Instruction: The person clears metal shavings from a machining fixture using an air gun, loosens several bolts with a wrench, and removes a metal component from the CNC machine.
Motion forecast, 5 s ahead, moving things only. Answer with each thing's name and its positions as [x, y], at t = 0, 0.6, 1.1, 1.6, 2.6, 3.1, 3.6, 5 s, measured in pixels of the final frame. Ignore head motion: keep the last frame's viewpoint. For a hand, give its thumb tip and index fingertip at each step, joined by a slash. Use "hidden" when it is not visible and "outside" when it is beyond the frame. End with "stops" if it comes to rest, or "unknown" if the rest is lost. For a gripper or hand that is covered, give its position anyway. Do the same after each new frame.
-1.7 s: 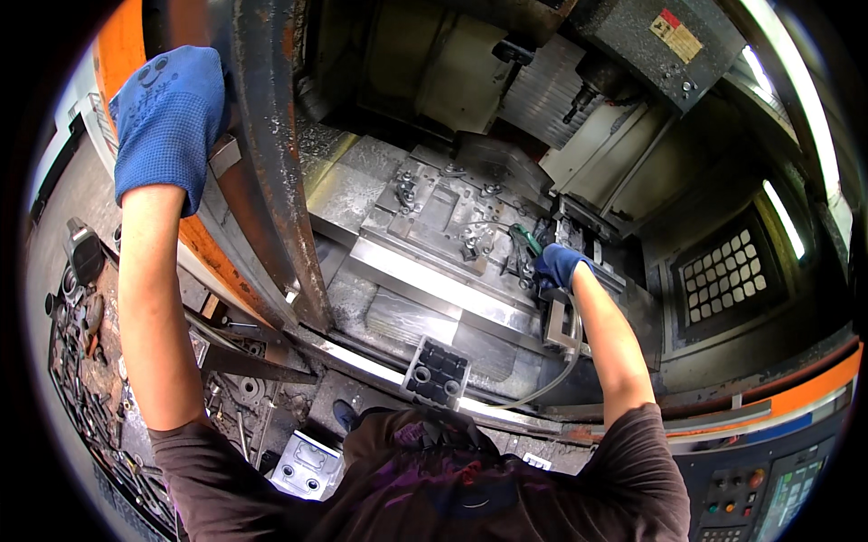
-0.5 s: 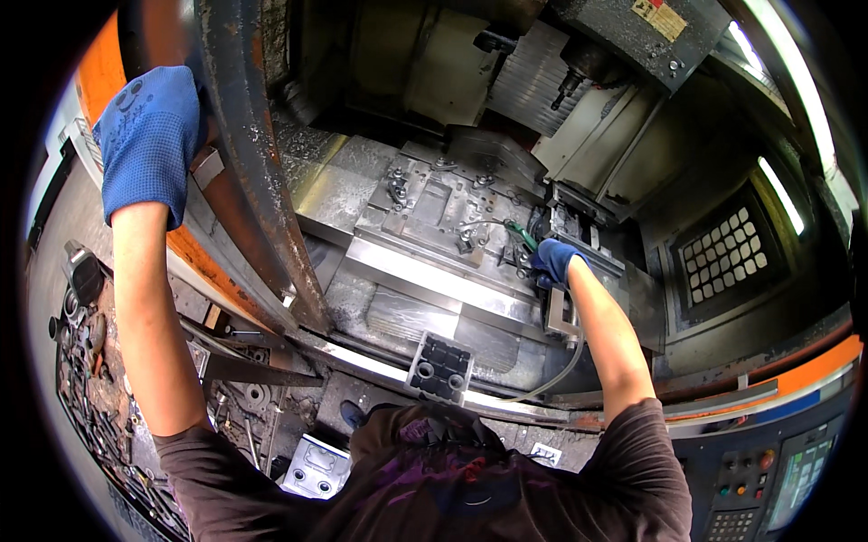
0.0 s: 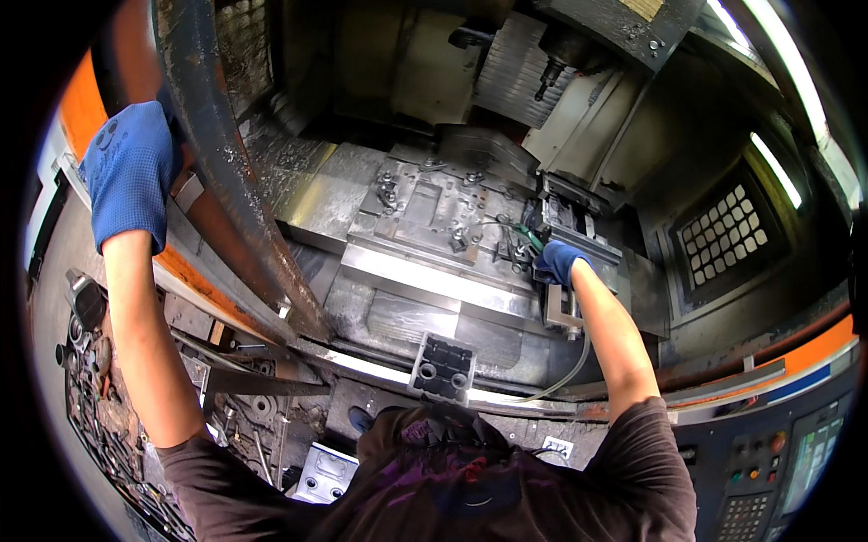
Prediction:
green air gun with long nozzle: [532, 238] [530, 242] [524, 239] [517, 232] [514, 229] [502, 220] [500, 223] [486, 223]
left hand: [153, 136]/[149, 138] [153, 137]/[145, 142] [151, 145]/[147, 145] [146, 148]/[141, 149] [143, 162]/[148, 153] [146, 179]/[149, 164] [151, 172]/[155, 160] [151, 174]/[145, 165]
right hand: [533, 262]/[534, 267] [531, 265]/[533, 271] [522, 262]/[526, 269] [514, 253]/[516, 258] [515, 252]/[518, 256] [501, 244]/[504, 246] [496, 244]/[500, 249] [483, 247]/[484, 241]

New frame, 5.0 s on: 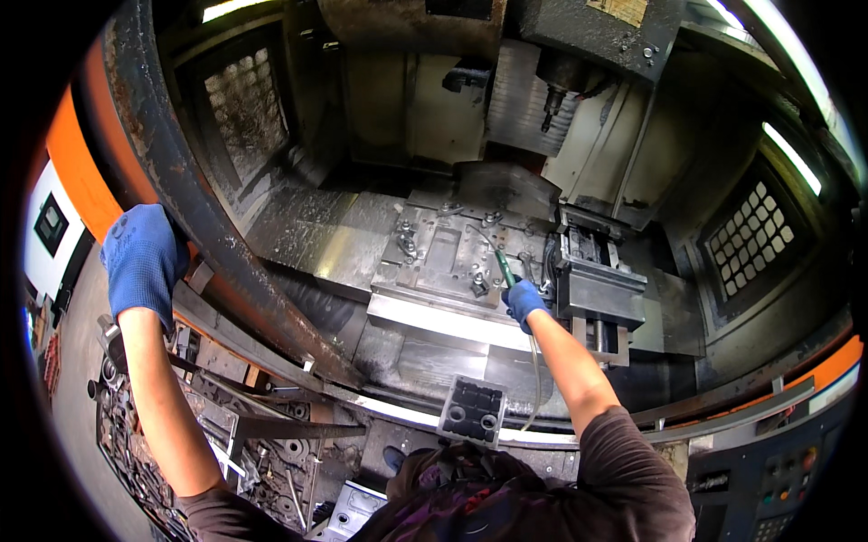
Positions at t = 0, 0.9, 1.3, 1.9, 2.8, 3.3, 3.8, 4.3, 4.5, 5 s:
green air gun with long nozzle: [505, 267] [491, 265] [483, 267] [484, 266] [479, 260] [480, 261] [478, 268] [483, 269] [479, 270] [471, 275]
right hand: [503, 292]/[505, 285] [491, 288]/[489, 283] [485, 289]/[483, 284] [482, 287]/[483, 282] [477, 284]/[478, 277] [477, 285]/[478, 279] [478, 290]/[480, 285] [480, 291]/[480, 284] [479, 293]/[479, 285] [472, 300]/[473, 292]

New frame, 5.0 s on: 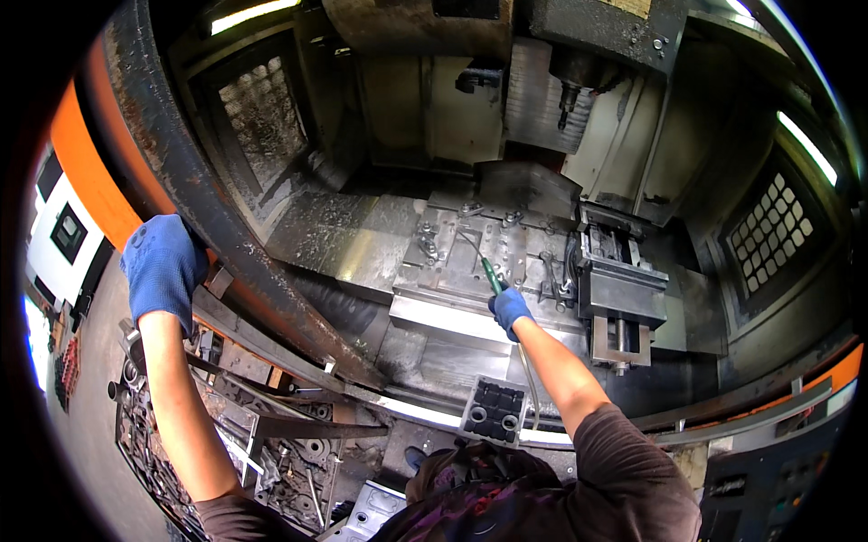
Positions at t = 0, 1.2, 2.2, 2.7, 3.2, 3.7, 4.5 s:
green air gun with long nozzle: [491, 275] [501, 320] [514, 352] [555, 395] [614, 367] [610, 360] [612, 353]
left hand: [189, 259]/[184, 251] [188, 257]/[183, 247] [195, 242]/[195, 234] [181, 236]/[181, 224] [170, 241]/[169, 235] [173, 241]/[174, 231] [175, 245]/[177, 239]
right hand: [492, 301]/[493, 292] [502, 344]/[502, 334] [505, 379]/[510, 367] [541, 417]/[546, 410] [597, 384]/[600, 383] [599, 383]/[609, 370] [603, 377]/[610, 368]

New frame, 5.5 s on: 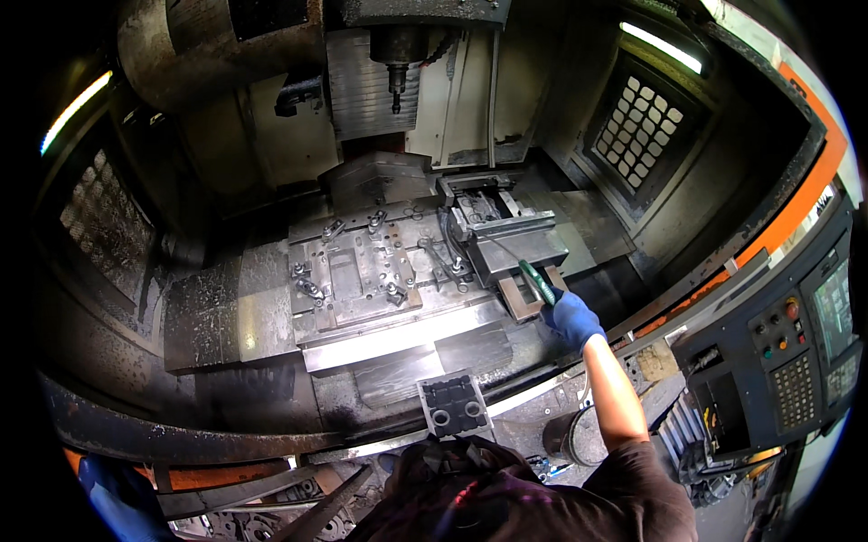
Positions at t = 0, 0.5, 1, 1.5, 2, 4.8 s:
green air gun with long nozzle: [537, 282] [549, 249] [537, 237] [535, 228] [543, 214] [586, 229]
left hand: [102, 448]/[100, 436] [99, 444]/[100, 432] [96, 447]/[100, 436] [103, 449]/[107, 440] [114, 461]/[99, 439] unknown
right hand: [545, 308]/[547, 298] [560, 274]/[562, 277] [545, 265]/[551, 268] [548, 257]/[550, 261] [560, 242]/[563, 244] [594, 257]/[598, 257]

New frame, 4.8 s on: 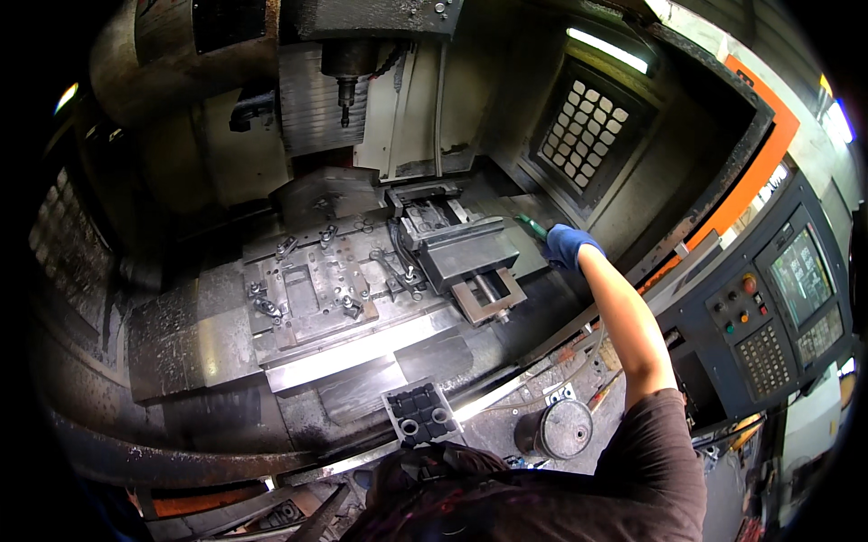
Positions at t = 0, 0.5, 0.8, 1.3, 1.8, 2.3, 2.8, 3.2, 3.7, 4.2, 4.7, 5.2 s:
green air gun with long nozzle: [534, 228] [521, 233] [510, 238] [489, 237] [476, 223] [493, 223] [500, 215] [522, 218] [499, 224] [452, 234] [447, 227] [483, 220]
right hand: [544, 254]/[548, 254] [534, 260]/[538, 263] [527, 263]/[534, 263] [506, 262]/[513, 265] [492, 250]/[496, 250] [511, 247]/[514, 252] [515, 238]/[519, 241] [533, 243]/[537, 245] [507, 248]/[507, 241] [463, 256]/[462, 243] [457, 252]/[457, 244] [487, 242]/[490, 236]

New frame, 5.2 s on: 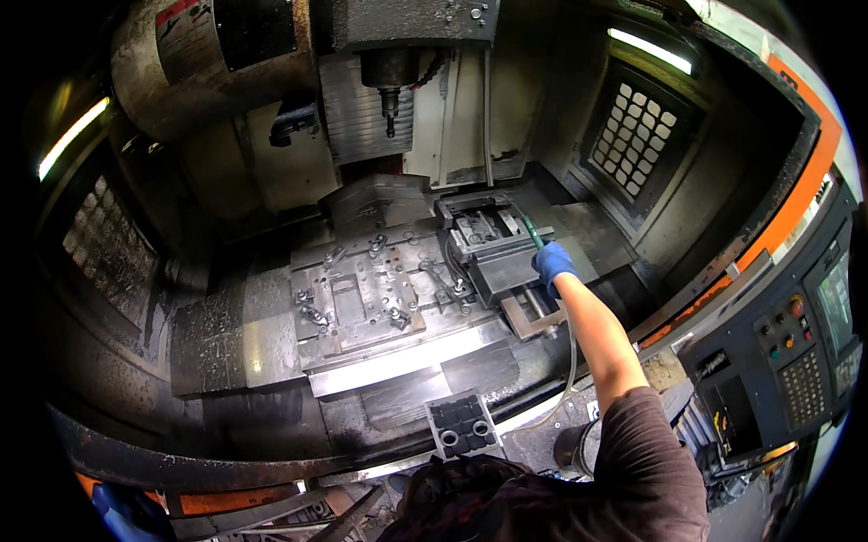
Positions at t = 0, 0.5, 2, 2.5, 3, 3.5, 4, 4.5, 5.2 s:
green air gun with long nozzle: [533, 233] [538, 236] [531, 238] [507, 253] [530, 279] [506, 358] [445, 303] [441, 288] [449, 275]
left hand: [106, 460]/[109, 445] [109, 459]/[110, 446] [112, 466]/[112, 458] [114, 469]/[111, 459] [124, 471]/[120, 463] [112, 468]/[109, 457] [106, 458]/[105, 450] [115, 463]/[108, 449] [113, 455]/[110, 444]
right hand: [537, 256]/[539, 250] [542, 260]/[545, 252] [536, 260]/[537, 256] [517, 272]/[511, 261] [533, 303]/[531, 293] [515, 381]/[511, 372] [465, 320]/[471, 322] [462, 303]/[469, 307] [482, 291]/[488, 289]

